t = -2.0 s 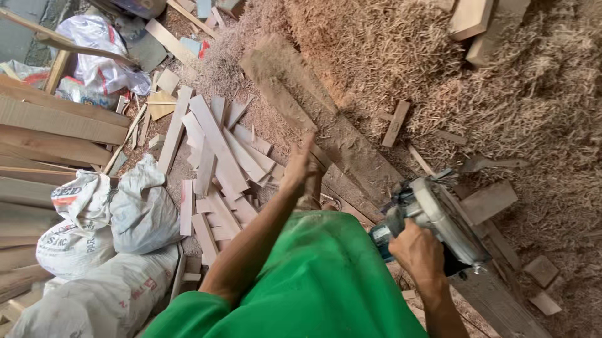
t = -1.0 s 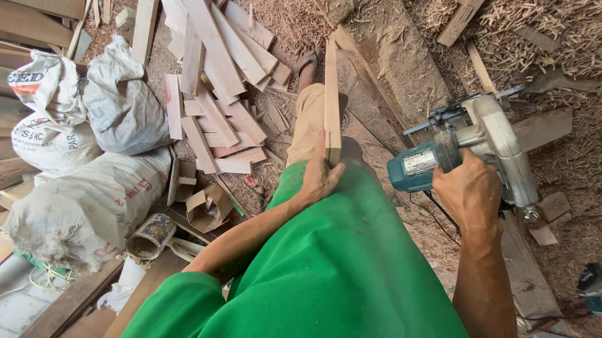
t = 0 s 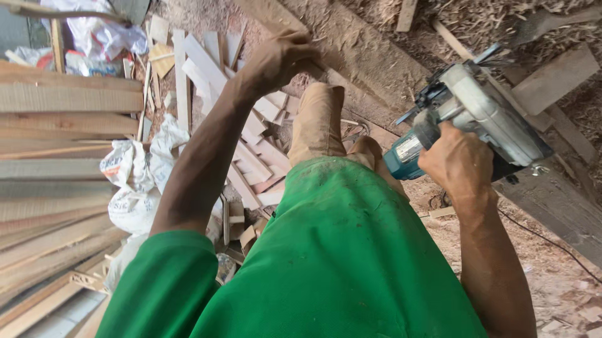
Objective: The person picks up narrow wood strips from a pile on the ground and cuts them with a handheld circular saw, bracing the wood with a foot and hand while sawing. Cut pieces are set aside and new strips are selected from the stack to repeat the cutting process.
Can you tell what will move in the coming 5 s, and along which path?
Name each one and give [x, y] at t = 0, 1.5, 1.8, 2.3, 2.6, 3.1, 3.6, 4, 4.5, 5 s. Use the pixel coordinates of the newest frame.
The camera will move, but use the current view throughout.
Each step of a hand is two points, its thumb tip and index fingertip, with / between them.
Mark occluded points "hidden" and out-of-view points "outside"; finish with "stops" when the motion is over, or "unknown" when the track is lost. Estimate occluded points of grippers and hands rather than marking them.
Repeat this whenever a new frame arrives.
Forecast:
teal and silver circular saw: [466, 122] [342, 144] [339, 141] [334, 144] [324, 145] [304, 151] [310, 145] [370, 159] [341, 154] [324, 144]
wood strip with slotted end: [309, 64] [327, 52] stops
left hand: [317, 67]/[320, 61] [291, 105]/[283, 106] [285, 108]/[282, 112] [275, 108]/[273, 113] [266, 109]/[264, 114] [248, 113]/[248, 118] [253, 111]/[254, 113] [329, 115]/[322, 110] [285, 113]/[282, 112] [263, 111]/[263, 114]
right hand: [425, 148]/[442, 135] [327, 196]/[332, 162] [324, 201]/[329, 168] [311, 203]/[317, 170] [305, 205]/[306, 173] [292, 206]/[289, 183] [296, 202]/[296, 175] [354, 206]/[363, 185] [325, 211]/[331, 175] [304, 205]/[306, 171]

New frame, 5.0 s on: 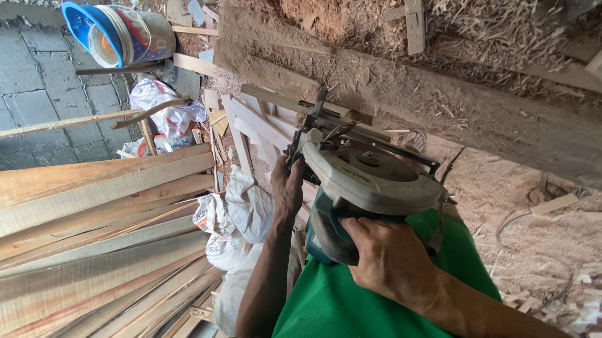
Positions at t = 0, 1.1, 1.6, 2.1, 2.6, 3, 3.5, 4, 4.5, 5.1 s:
teal and silver circular saw: [365, 183] [334, 195] [333, 195] [331, 194] [326, 192] [324, 194] [321, 193] [319, 190] [320, 186] [313, 185]
left hand: [299, 160]/[301, 161] [278, 168]/[283, 163] [275, 168]/[279, 165] [274, 167]/[278, 165] [270, 166]/[274, 167] [268, 165]/[271, 168] [265, 164]/[267, 168] [263, 163]/[267, 166] [265, 158]/[269, 162] [258, 156]/[262, 154]
right hand: [354, 260]/[347, 223] [330, 264]/[322, 241] [326, 264]/[320, 240] [321, 262]/[315, 238] [316, 261]/[309, 234] [313, 262]/[306, 236] [307, 264]/[302, 233] [306, 259]/[300, 232] [309, 257]/[300, 228] [295, 257]/[291, 228]

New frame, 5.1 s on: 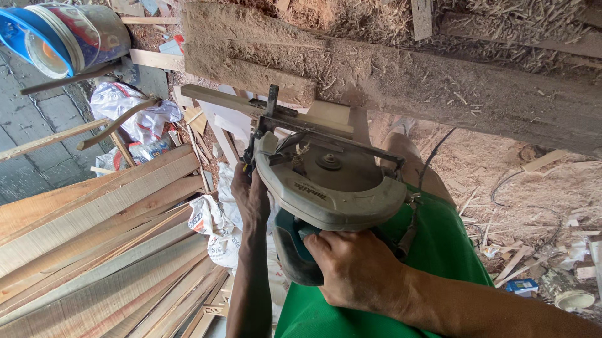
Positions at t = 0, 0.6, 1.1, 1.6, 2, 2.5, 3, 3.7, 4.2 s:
teal and silver circular saw: [325, 192] [287, 172] [254, 211] [452, 141] [464, 149] [467, 142] [458, 138] [446, 136] [445, 129]
left hand: [258, 166]/[261, 162] [229, 157]/[231, 150] [170, 224]/[160, 234] [424, 149]/[407, 142] [424, 137]/[417, 128] [438, 146]/[423, 119] [431, 133]/[421, 113] [426, 124]/[413, 111] [419, 116]/[406, 109]
right hand: [324, 278]/[314, 247] [287, 247]/[283, 233] [332, 290]/[296, 262] [430, 184]/[440, 155] outside outside outside outside outside

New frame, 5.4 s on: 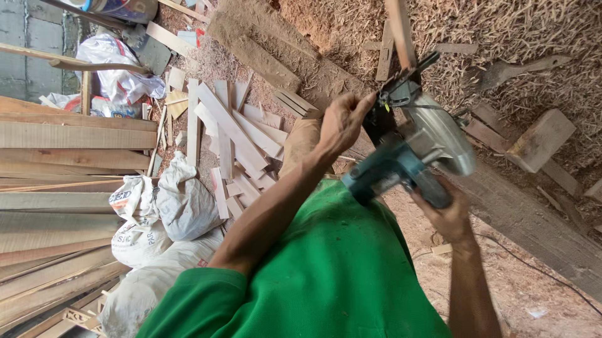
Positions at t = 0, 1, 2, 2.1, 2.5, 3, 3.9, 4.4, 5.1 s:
teal and silver circular saw: [409, 146] [464, 145] [478, 139] [474, 135] [473, 146] [448, 178] [446, 165] [452, 153] [451, 156]
wood strip with slotted end: [297, 104] [313, 134] [284, 161] [274, 162] [216, 138] hidden hidden hidden hidden
long wood strip: hidden hidden hidden hidden hidden outside outside [126, 175] [304, 131]
left hand: [372, 96]/[361, 113] [333, 154]/[317, 130] [312, 199]/[306, 178] [305, 195]/[295, 174] [253, 177]/[257, 152] [405, 5]/outside [117, 44]/[133, 51] [36, 205]/[21, 189] [293, 147]/[305, 140]
right hand: [416, 196]/[419, 188] [470, 173]/[485, 167] [491, 162]/[509, 160] [491, 163]/[508, 156] [480, 167]/[506, 162] [456, 206]/[472, 196] [446, 190]/[462, 179] [454, 174]/[468, 170] [449, 175]/[463, 175]

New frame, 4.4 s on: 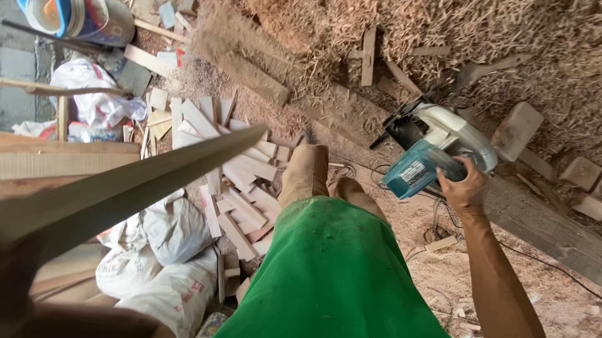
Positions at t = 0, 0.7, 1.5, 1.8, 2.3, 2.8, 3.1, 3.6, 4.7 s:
teal and silver circular saw: [435, 148] [435, 151] [432, 154] [415, 170] [327, 173] [322, 169] [319, 168] [309, 163] [300, 175]
long wood strip: [132, 188] [296, 135] [299, 122] [292, 109] stops
left hand: [40, 225]/[23, 211] [287, 154]/[298, 146] [284, 127]/[298, 114] [272, 133]/[261, 110] [280, 147]/[274, 149] [272, 143]/[272, 153] [269, 142]/[269, 148] [262, 141]/[262, 147] [248, 151]/[247, 159]
right hand: [440, 168]/[452, 163] [436, 170]/[448, 168] [432, 180]/[439, 171] [409, 203]/[420, 192] [319, 211]/[320, 186] [309, 206]/[313, 192] [304, 200]/[310, 187] [296, 205]/[301, 185] [287, 224]/[287, 205]

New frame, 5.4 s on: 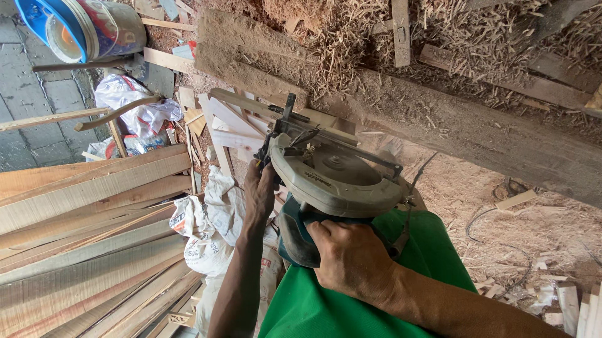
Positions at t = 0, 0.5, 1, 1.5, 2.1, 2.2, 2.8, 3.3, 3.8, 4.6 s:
teal and silver circular saw: [332, 186] [329, 186] [324, 185] [320, 184] [317, 184] [317, 184] [311, 185] [297, 174] [240, 146] [444, 184]
left hand: [270, 163]/[273, 170] [267, 163]/[270, 169] [263, 161]/[267, 168] [260, 161]/[263, 167] [257, 161]/[260, 165] [257, 161]/[260, 165] [252, 160]/[255, 165] [239, 155]/[245, 155] [192, 132]/[195, 128] [327, 139]/[313, 122]
right hand: [322, 260]/[316, 230] [318, 258]/[311, 228] [313, 256]/[307, 229] [310, 254]/[302, 226] [306, 258]/[302, 231] [306, 257]/[302, 231] [300, 256]/[294, 229] [283, 242]/[280, 228] [218, 207]/[220, 196] [428, 235]/[437, 212]

